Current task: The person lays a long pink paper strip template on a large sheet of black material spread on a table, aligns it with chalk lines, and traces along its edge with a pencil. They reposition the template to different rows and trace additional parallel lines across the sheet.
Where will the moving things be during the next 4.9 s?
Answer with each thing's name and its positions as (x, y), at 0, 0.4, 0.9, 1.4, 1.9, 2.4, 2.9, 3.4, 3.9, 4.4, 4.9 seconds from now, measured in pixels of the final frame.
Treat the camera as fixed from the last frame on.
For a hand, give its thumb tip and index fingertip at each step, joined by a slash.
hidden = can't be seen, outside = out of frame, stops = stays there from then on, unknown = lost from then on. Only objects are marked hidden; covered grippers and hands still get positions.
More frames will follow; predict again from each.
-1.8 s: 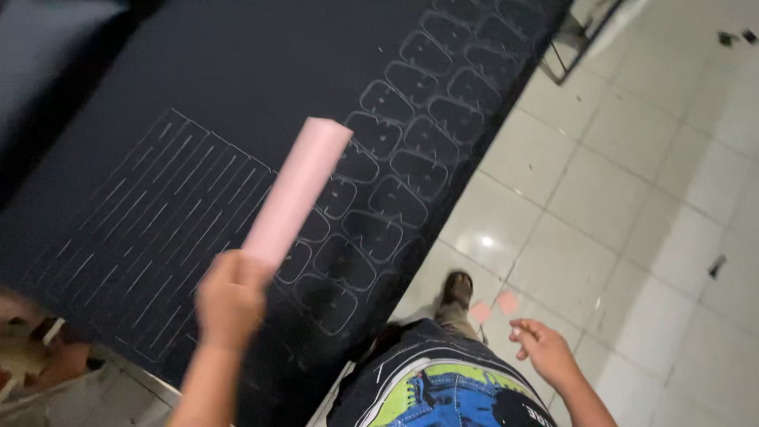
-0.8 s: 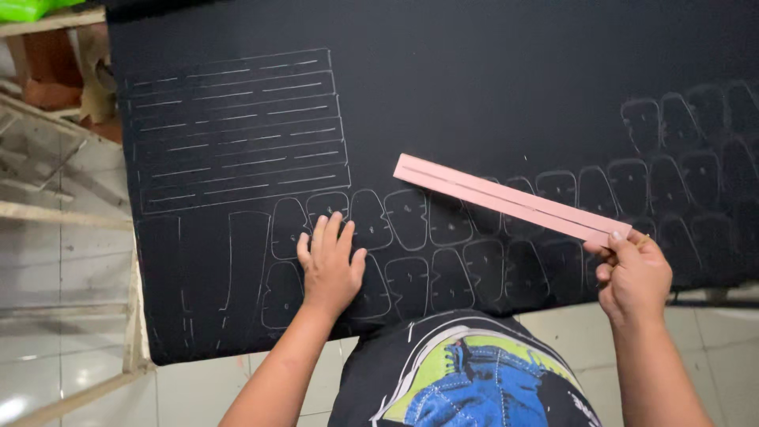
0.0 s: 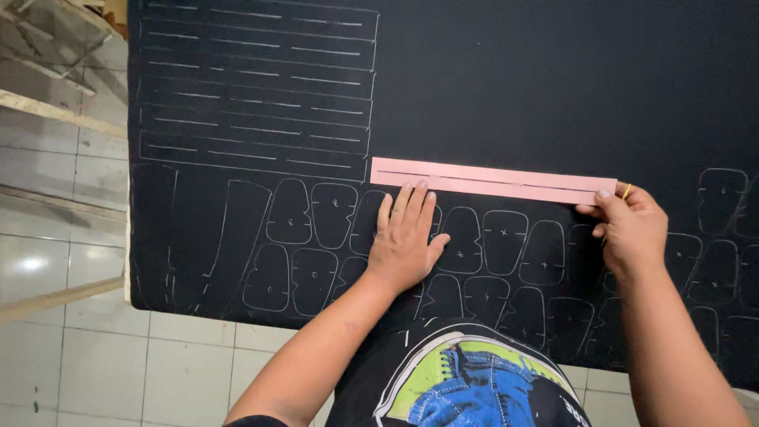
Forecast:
thin yellow pencil: (625, 192) (626, 194) (627, 193) (623, 196) (624, 204) (625, 212) (626, 220) (625, 222) (624, 225) (623, 227) hidden
left hand: (447, 240)/(430, 194) (447, 239)/(426, 193) (374, 190)/(368, 148) (368, 184)/(373, 159) (370, 182)/(371, 158) (358, 177)/(370, 157) (368, 179)/(371, 160) (366, 181)/(369, 161) stops
right hand: (602, 191)/(597, 185) (600, 195)/(598, 189) (600, 192)/(597, 188) (600, 199)/(603, 191) (635, 208)/(635, 198) (601, 214)/(605, 201) (600, 217)/(605, 203) stops

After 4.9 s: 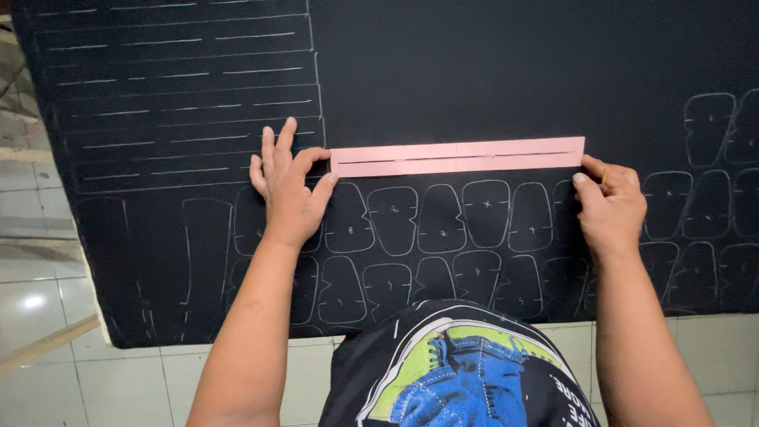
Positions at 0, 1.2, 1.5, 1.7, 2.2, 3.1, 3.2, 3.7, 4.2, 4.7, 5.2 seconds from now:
thin yellow pencil: hidden (475, 139) (334, 162) (333, 160) (357, 149) (455, 142) (507, 139) (606, 139) (609, 168) (492, 173) (382, 183)
left hand: (335, 178)/(330, 160) (455, 217)/(452, 165) (456, 203)/(447, 161) (454, 199)/(445, 159) (458, 209)/(443, 156) (453, 215)/(454, 167) (453, 215)/(457, 160) (451, 216)/(458, 163) (449, 206)/(460, 163) (473, 146)/(455, 160) (477, 127)/(445, 164)
right hand: (578, 178)/(581, 161) (463, 143)/(452, 141) (332, 158)/(335, 153) (330, 159)/(335, 155) (353, 152)/(353, 149) (450, 144)/(447, 138) (507, 141)/(502, 136) (604, 139)/(601, 137) (608, 167)/(606, 164) (492, 182)/(492, 172) (367, 190)/(359, 177)

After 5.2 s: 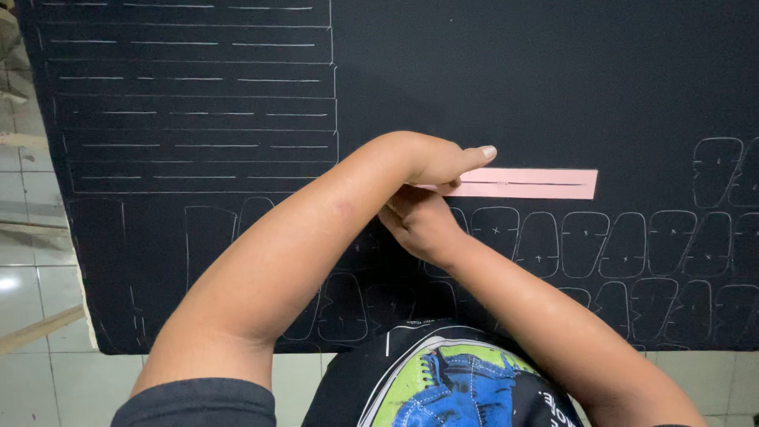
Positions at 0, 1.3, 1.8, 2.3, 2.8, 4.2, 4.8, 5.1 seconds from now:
long pink paper strip template: (471, 183) (471, 183) (471, 183) (471, 183) (471, 183) (478, 146) (472, 148) (469, 148)
thin yellow pencil: (391, 204) (518, 183) (487, 183) (422, 178) (365, 179) (635, 130) (632, 137) (629, 139)
left hand: (492, 155)/(453, 186) (455, 248)/(448, 192) (456, 250)/(449, 193) (456, 249)/(457, 203) (458, 238)/(456, 190) (433, 165)/(426, 134) (427, 164)/(419, 135) (427, 164)/(420, 134)
right hand: (376, 210)/(369, 197) (525, 189)/(528, 184) (487, 186)/(490, 181) (426, 181)/(426, 177) (368, 185)/(361, 173) (600, 136)/(604, 133) (594, 138)/(598, 130) (594, 143)/(600, 130)

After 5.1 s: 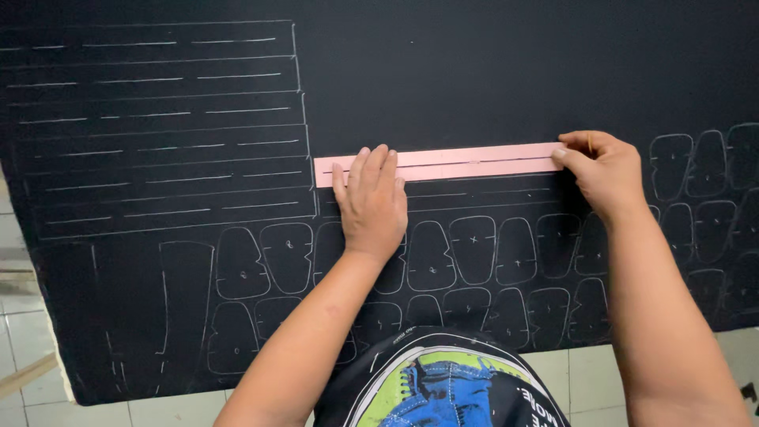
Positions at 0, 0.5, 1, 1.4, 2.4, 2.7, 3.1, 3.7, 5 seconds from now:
thin yellow pencil: (589, 145) (588, 144) (588, 145) (583, 144) (315, 173) (316, 148) (469, 151) (584, 149) (579, 164)
left hand: (402, 183)/(392, 155) (402, 183)/(400, 160) (402, 185)/(405, 164) (418, 199)/(415, 167) (430, 198)/(424, 164) (432, 212)/(426, 167) (435, 215)/(429, 171) (431, 217)/(424, 175) (430, 221)/(427, 179)
right hand: (558, 150)/(562, 138) (556, 154)/(561, 142) (555, 154)/(564, 145) (554, 154)/(566, 143) (308, 168)/(315, 163) (313, 147)/(316, 146) (468, 155)/(465, 146) (583, 148)/(585, 145) (579, 160)/(577, 159)

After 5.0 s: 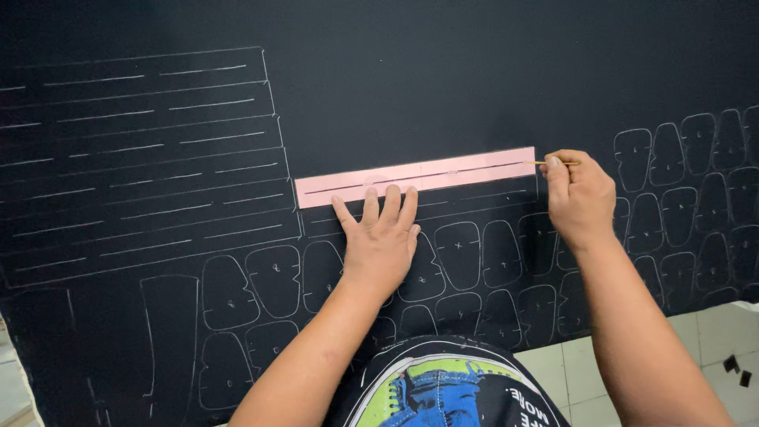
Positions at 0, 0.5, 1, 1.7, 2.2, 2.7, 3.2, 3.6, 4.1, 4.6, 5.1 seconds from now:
long pink paper strip template: (417, 177) (417, 177) (417, 177) (417, 177) (417, 177) (434, 172) (428, 147) (424, 148) (418, 149) stops
thin yellow pencil: (553, 163) (472, 170) (449, 173) (327, 191) (431, 168) (564, 151) (556, 128) (552, 129) stops
left hand: (417, 229)/(411, 188) (417, 230)/(410, 189) (418, 235)/(408, 191) (416, 228)/(406, 193) (423, 236)/(412, 194) (422, 236)/(410, 189) (407, 206)/(386, 161) (404, 206)/(377, 164) (402, 206)/(377, 163) (402, 206)/(375, 163) (408, 205)/(402, 160)
right hand: (552, 159)/(550, 158) (476, 172)/(477, 167) (450, 175)/(453, 171) (332, 194)/(324, 190) (424, 172)/(411, 171) (537, 155)/(536, 155) (528, 133)/(525, 134) (525, 133)/(522, 134) (521, 133)/(530, 120) stops

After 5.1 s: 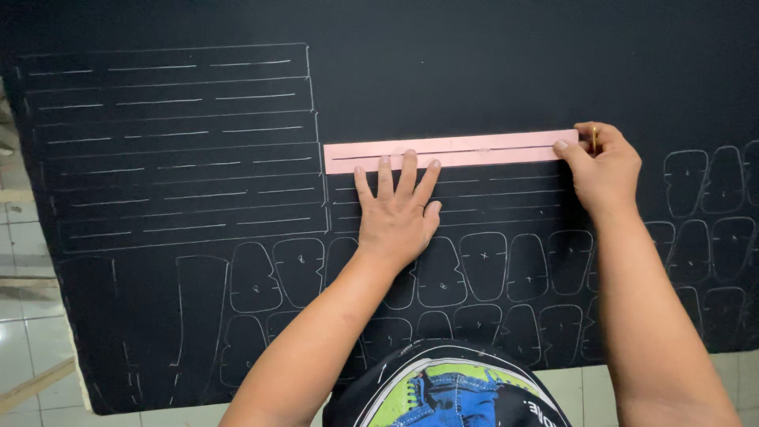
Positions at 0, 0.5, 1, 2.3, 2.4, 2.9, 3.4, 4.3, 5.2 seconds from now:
long pink paper strip template: (452, 152) (448, 153) (448, 153) (448, 153) (448, 153) (448, 153) (448, 153) (448, 153) (434, 160)
thin yellow pencil: (594, 139) (639, 96) (346, 158) (598, 130) (599, 131) (597, 149) (503, 153) (391, 153) hidden
left hand: (438, 207)/(436, 161) (439, 209)/(444, 160) (448, 198)/(434, 152) (454, 197)/(458, 150) (453, 197)/(457, 152) (449, 202)/(447, 156) (449, 208)/(439, 161) (443, 219)/(435, 168) (443, 222)/(423, 171)
right hand: (561, 145)/(577, 129) (622, 96)/(607, 97) (345, 153)/(345, 152) (598, 128)/(600, 126) (600, 129)/(602, 127) (602, 145)/(596, 142) (515, 151)/(515, 149) (392, 153)/(392, 151) (561, 148)/(556, 126)

